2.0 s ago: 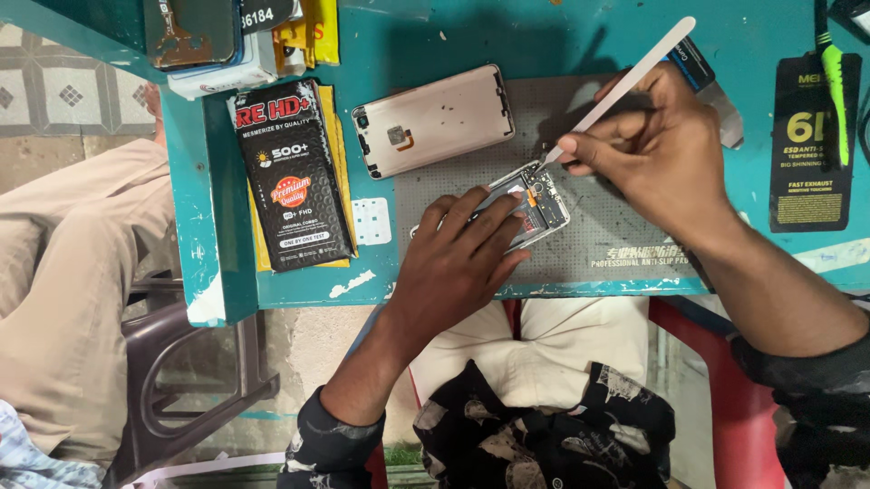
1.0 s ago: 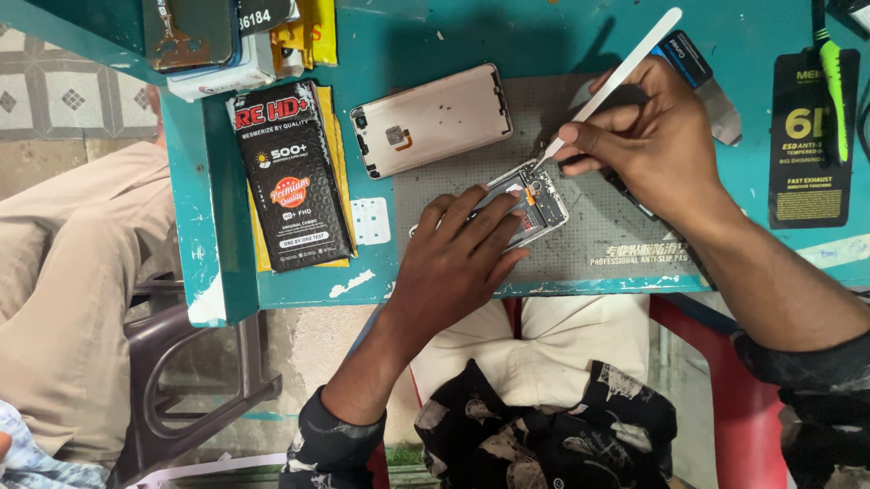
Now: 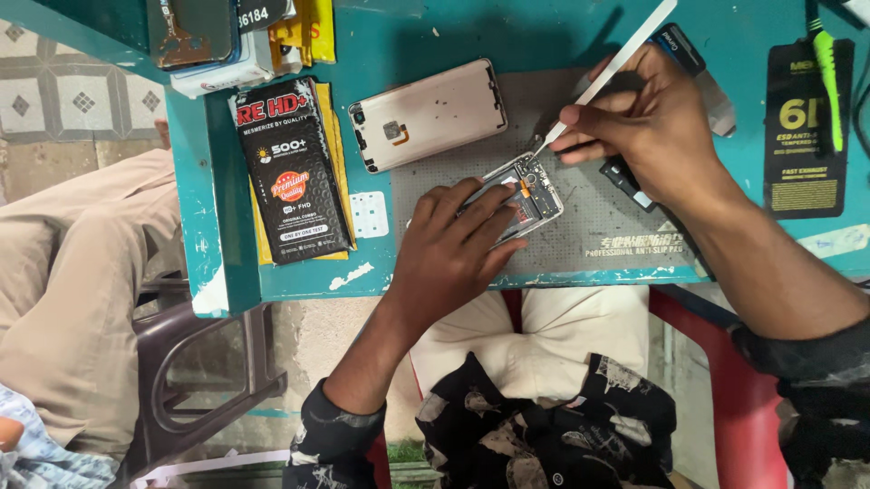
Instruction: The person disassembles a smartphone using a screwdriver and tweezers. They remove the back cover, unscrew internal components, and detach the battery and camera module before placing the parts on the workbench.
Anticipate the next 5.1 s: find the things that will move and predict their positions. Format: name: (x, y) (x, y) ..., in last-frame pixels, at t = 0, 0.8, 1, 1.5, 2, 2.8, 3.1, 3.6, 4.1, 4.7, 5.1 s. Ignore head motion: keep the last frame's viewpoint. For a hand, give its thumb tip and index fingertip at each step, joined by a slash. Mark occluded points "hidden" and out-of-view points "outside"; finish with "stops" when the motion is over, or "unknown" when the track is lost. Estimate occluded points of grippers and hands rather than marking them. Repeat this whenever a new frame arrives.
metal tweezers: (608, 72) (600, 57) (599, 56) (597, 58) (594, 59) (588, 66) (575, 74) (575, 75) (579, 75) stops
left hand: (519, 246)/(511, 210) (528, 178)/(515, 161) (528, 166)/(512, 159) (518, 159)/(508, 160) (509, 156)/(508, 154) (514, 181)/(510, 175) (510, 184)/(507, 156) (519, 182)/(507, 152) (513, 171)/(509, 151) (513, 182)/(510, 148) (522, 171)/(511, 156)
right hand: (574, 113)/(596, 76) (577, 80)/(611, 39) (575, 80)/(610, 43) (574, 80)/(608, 44) (573, 81)/(606, 45) (563, 100)/(591, 54) (552, 108)/(576, 70) (549, 108)/(573, 68) (553, 106)/(578, 70) stops

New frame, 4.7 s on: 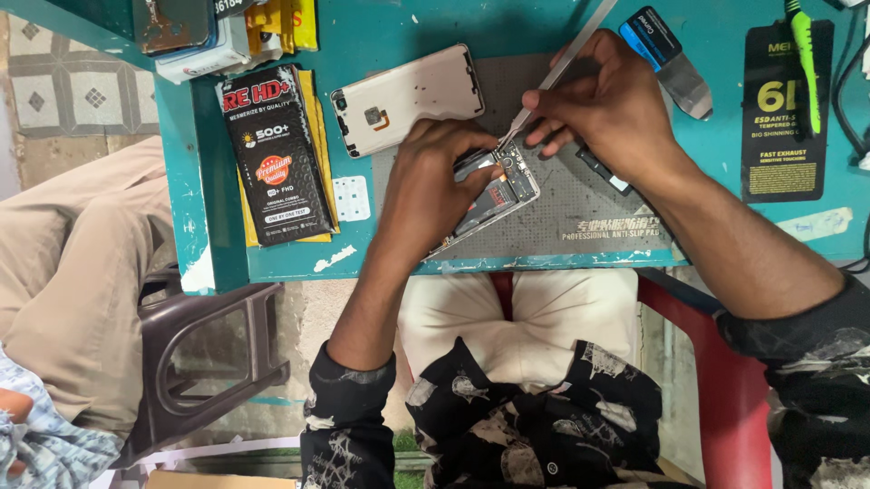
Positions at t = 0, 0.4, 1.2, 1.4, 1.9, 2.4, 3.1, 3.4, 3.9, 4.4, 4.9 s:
metal tweezers: (560, 69) (563, 69) (561, 70) (562, 72) (562, 71) (568, 71) (577, 61) (570, 56) (558, 71) (559, 74) (659, 155)
left hand: (496, 174)/(492, 141) (504, 164)/(493, 149) (487, 154)/(490, 151) (490, 157)/(493, 152) (501, 159)/(490, 151) (496, 149)/(488, 152) (485, 150)/(477, 143) (467, 165)/(462, 146) (504, 228)/(465, 170) stops
right hand: (535, 98)/(559, 65) (539, 98)/(560, 66) (537, 98)/(559, 66) (537, 98)/(558, 70) (539, 97)/(558, 70) (549, 87)/(574, 52) (554, 83)/(579, 49) (553, 77)/(575, 33) (566, 105)/(571, 70) (569, 94)/(574, 66) (611, 181)/(623, 154)

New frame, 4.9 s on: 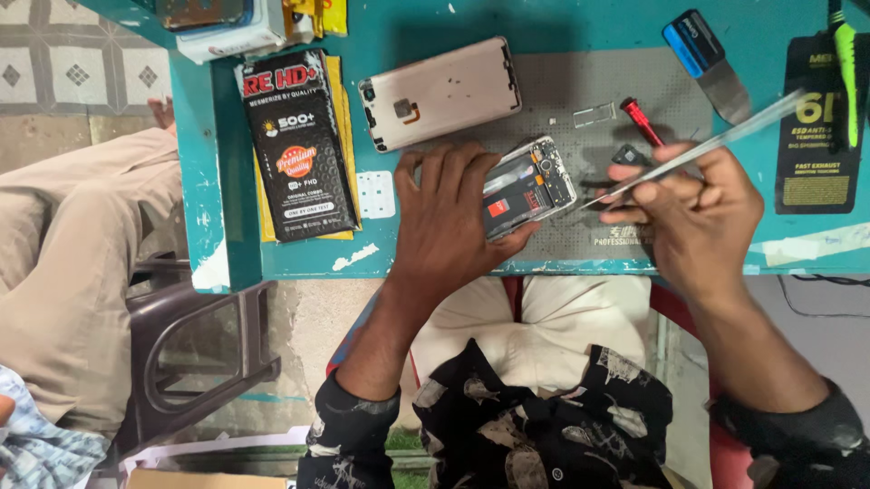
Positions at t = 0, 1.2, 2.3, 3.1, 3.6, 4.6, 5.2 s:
metal tweezers: (696, 152) (680, 200) (674, 184) (677, 184) (679, 187) (800, 155) (801, 144)
small black circuit board: (555, 170) (555, 170) (559, 174) (554, 183) (555, 184) (637, 161) (595, 177)
left hand: (534, 227)/(492, 157) (537, 207)/(501, 162) (539, 218)/(499, 159) (539, 219)/(499, 156) (541, 221)/(498, 156) (535, 222)/(496, 159) (534, 224)/(498, 160)
right hand: (644, 177)/(658, 149) (620, 186)/(660, 183) (618, 183)/(609, 177) (629, 177)/(621, 170) (630, 178)/(623, 175) (733, 139)/(722, 146) (779, 121)/(778, 114)

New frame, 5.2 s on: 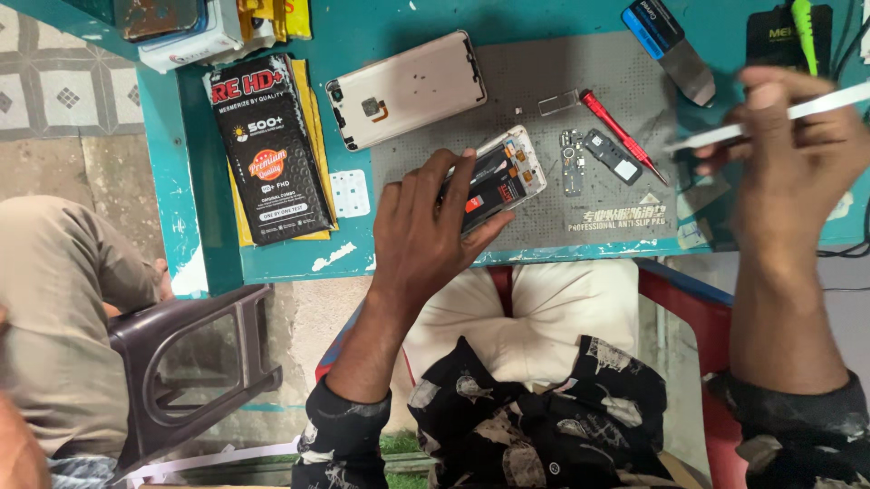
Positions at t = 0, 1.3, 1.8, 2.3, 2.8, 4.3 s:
metal tweezers: (768, 118) (693, 101) stops
left hand: (509, 217)/(465, 156) (504, 214)/(477, 160) (502, 217)/(484, 167) (504, 218)/(485, 165) (509, 220)/(468, 162) (505, 216)/(465, 161)
right hand: (747, 96)/(746, 89) (532, 136)/(512, 131) (524, 138)/(509, 132) (515, 145)/(504, 131) (517, 149)/(505, 133) (510, 145)/(499, 133)

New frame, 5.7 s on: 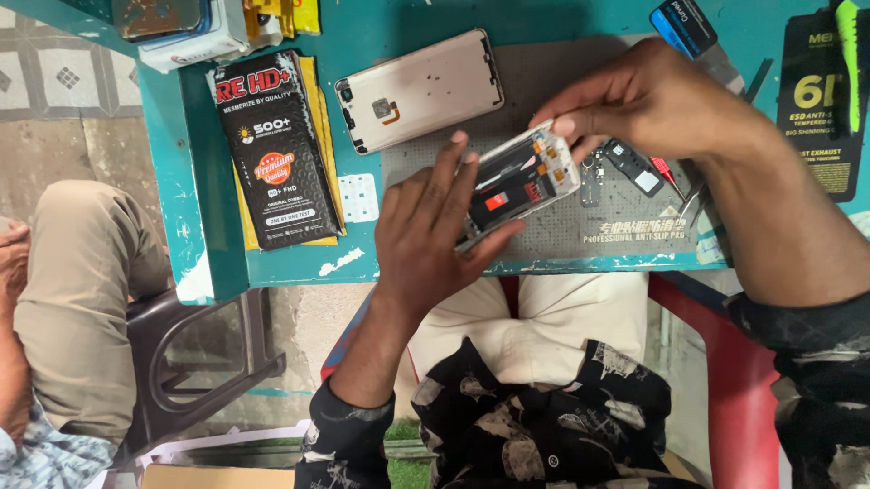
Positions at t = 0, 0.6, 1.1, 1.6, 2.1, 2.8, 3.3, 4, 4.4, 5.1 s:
opened smartphone body: (503, 183) (505, 164) (481, 184) (480, 186) (479, 189) (478, 183) stops
rose-gold phone back cover: (420, 91) (420, 91) (420, 91) (420, 91) (420, 91) (420, 91) (420, 91) (418, 87) (424, 89) (435, 68)
left hand: (516, 223)/(468, 156) (388, 170)/(377, 123) (430, 178)/(411, 134) (502, 227)/(471, 148) (501, 230)/(470, 151) (505, 228)/(466, 147) (397, 170)/(403, 137) (383, 167)/(395, 138) (382, 167)/(394, 141) (367, 168)/(341, 132)
right hand: (558, 122)/(540, 117) (579, 100)/(559, 94) (539, 125)/(520, 117) (520, 132)/(515, 111) (607, 140)/(604, 116) (590, 189)/(594, 148) (528, 123)/(513, 30) (503, 115)/(495, 1) (498, 124)/outside (510, 124)/outside

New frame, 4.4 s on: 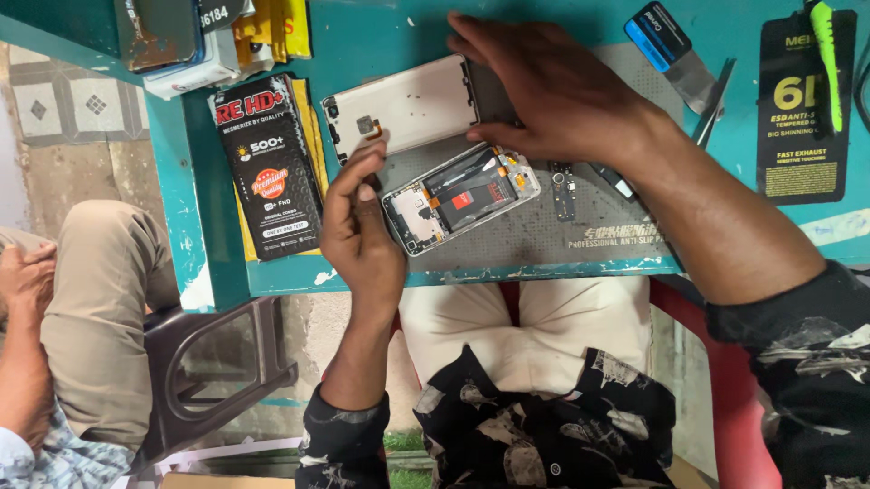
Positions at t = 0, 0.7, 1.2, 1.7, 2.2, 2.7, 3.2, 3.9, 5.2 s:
rose-gold phone back cover: (401, 110) (410, 90) (392, 107) (393, 110) (404, 109) (400, 112) (393, 118) (399, 101) outside
left hand: (367, 183)/(377, 159) (355, 185)/(330, 152) (353, 193)/(305, 149) (354, 193)/(307, 151) (361, 201)/(305, 155) (370, 210)/(300, 164) (373, 211)/(304, 164) (389, 215)/(297, 166) (400, 211)/(347, 151)
right hand: (478, 139)/(462, 15) (487, 139)/(514, 20) (483, 154)/(512, 60) (486, 155)/(501, 61) (487, 180)/(480, 104) (493, 179)/(506, 37) (485, 162)/(514, 29) (488, 160)/(484, 104) outside

